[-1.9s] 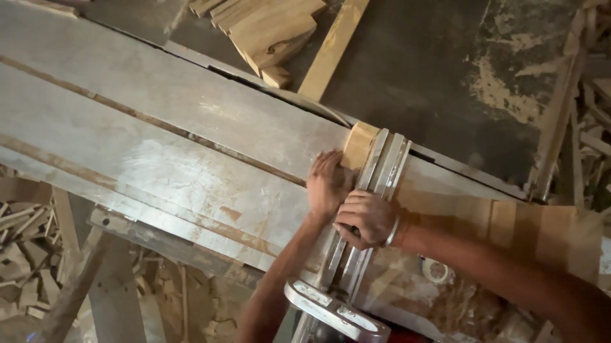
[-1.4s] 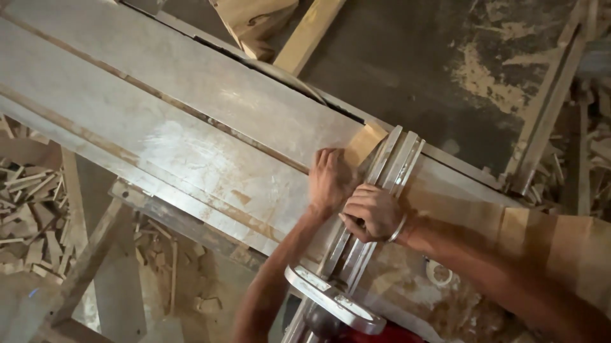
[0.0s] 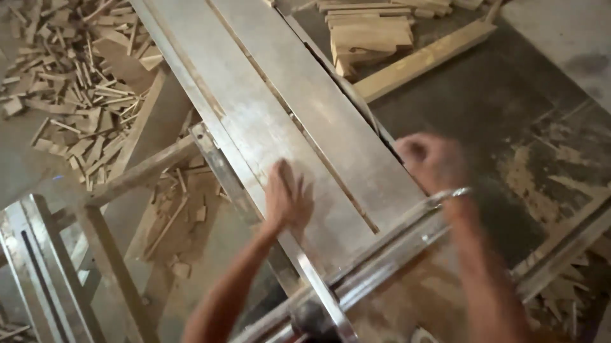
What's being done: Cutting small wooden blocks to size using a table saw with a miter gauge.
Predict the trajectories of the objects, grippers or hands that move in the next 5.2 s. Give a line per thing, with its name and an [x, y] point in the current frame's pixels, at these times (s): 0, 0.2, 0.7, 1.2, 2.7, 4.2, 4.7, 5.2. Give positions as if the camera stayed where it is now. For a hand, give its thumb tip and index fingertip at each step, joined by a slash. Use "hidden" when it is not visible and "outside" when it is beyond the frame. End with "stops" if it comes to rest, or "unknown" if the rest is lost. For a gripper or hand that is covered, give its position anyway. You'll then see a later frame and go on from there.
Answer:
long wooden plank: [425, 60] [425, 60] [410, 50] [449, 114] [460, 161] [391, 164] [395, 170] [402, 167]
sliding saw table with metal miter fence: [368, 267] [383, 258] [362, 255] stops
left hand: [304, 176]/[283, 157] [305, 191]/[292, 169] [298, 183]/[290, 161] [298, 184]/[291, 164] [357, 205]/[350, 179] [371, 208]/[377, 196] stops
right hand: [395, 145]/[400, 148] [435, 103]/[443, 86] [434, 77]/[422, 59] [491, 140]/[482, 123] [495, 178]/[481, 158] unknown

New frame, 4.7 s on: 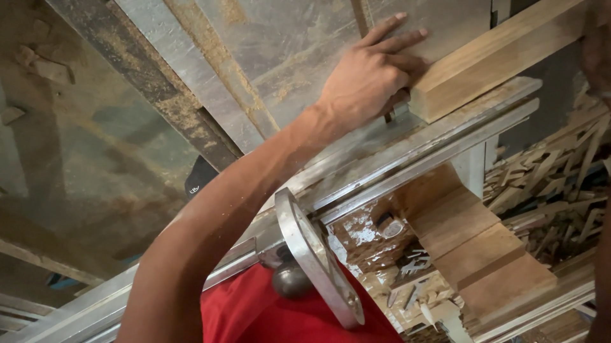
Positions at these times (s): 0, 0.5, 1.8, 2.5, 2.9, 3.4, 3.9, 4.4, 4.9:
long wooden plank: [516, 48] [527, 41] [577, 36] outside outside outside outside hidden hidden
small cut wooden block: hidden hidden hidden [487, 80] [492, 81] [498, 87] [501, 88] [462, 76] hidden
sliding saw table with metal miter fence: [382, 170] [382, 170] [392, 165] [392, 174] [415, 171] [418, 179] [419, 185] [441, 189] [441, 189]
left hand: [403, 93]/[422, 73] [406, 93]/[420, 75] [411, 104]/[428, 86] [406, 107]/[429, 88] [404, 106]/[429, 90] [402, 107]/[432, 88] [406, 104]/[432, 90] [406, 77]/[418, 71] [405, 79]/[411, 69]

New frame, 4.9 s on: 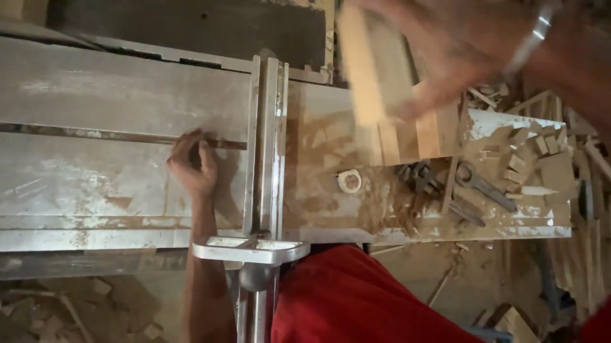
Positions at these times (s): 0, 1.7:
left hand: [203, 142]/[204, 134] [231, 140]/[228, 131]

